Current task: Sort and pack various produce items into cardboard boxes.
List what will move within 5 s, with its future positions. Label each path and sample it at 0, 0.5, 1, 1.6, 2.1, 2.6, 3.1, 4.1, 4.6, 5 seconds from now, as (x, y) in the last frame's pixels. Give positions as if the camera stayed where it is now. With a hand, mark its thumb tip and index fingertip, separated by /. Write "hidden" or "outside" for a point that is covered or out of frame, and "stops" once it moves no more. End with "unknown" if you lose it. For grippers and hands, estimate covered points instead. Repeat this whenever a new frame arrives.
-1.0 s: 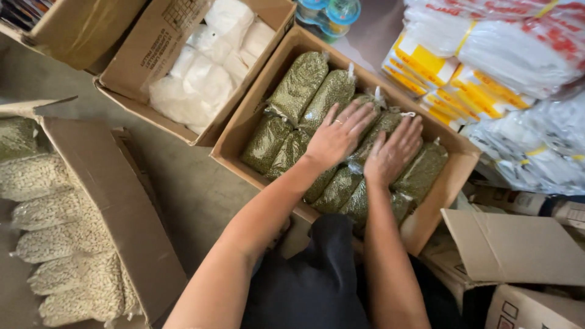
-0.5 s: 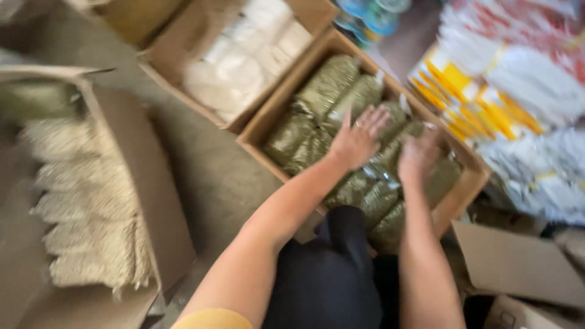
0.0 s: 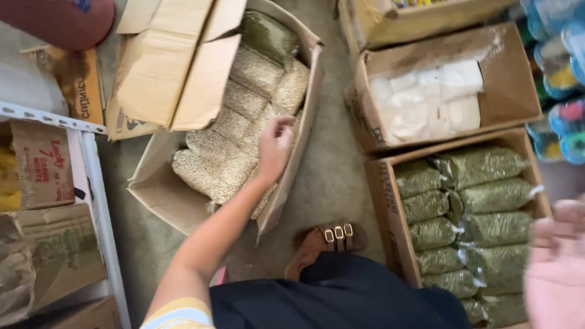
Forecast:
bag of green mung beans: (270, 37) (271, 45) (348, 196) (412, 196) outside outside outside outside stops
bag of green mung beans: hidden hidden (250, 45) (262, 50) (430, 210) (521, 278) stops
cardboard box of white bean bags: (229, 128) (229, 128) (229, 128) (229, 128) (229, 128) (229, 128) (229, 128) (223, 113) (219, 104) (199, 130)
left hand: (291, 128)/(295, 121) (285, 59)/(285, 67) (322, 169)/(323, 170) (272, 63)/(267, 67) (393, 218)/(391, 214) (504, 308)/(510, 300) (498, 318)/(538, 314) (455, 247)/(478, 221) (277, 194)/(271, 176) (251, 202)/(256, 189)
right hand: outside/(579, 214) (445, 182)/(431, 168) (362, 192)/(364, 183) (434, 202)/(426, 189) outside outside outside (531, 284)/(547, 283) (543, 256)/(531, 204) (401, 224)/(398, 206)

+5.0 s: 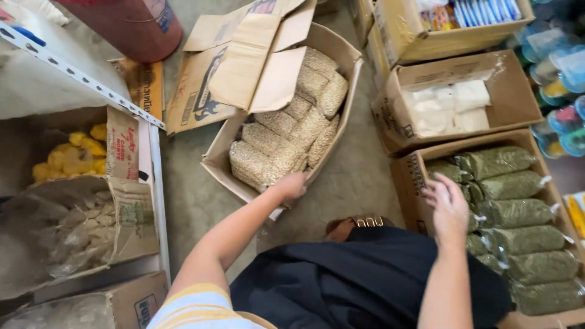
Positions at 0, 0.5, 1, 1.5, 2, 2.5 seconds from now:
cardboard box of white bean bags: (282, 123) (293, 134) stops
bag of white beans: (267, 142) (264, 149) (271, 151) (265, 155) (263, 159) hidden
left hand: (306, 187)/(308, 178) (279, 146)/(269, 137) (295, 183)/(282, 155) (281, 169)/(261, 143) (371, 180)/(369, 142) outside
right hand: (438, 185)/(434, 176) (426, 203)/(422, 197) (420, 210)/(418, 203) (418, 216)/(419, 209) outside/(562, 326) outside

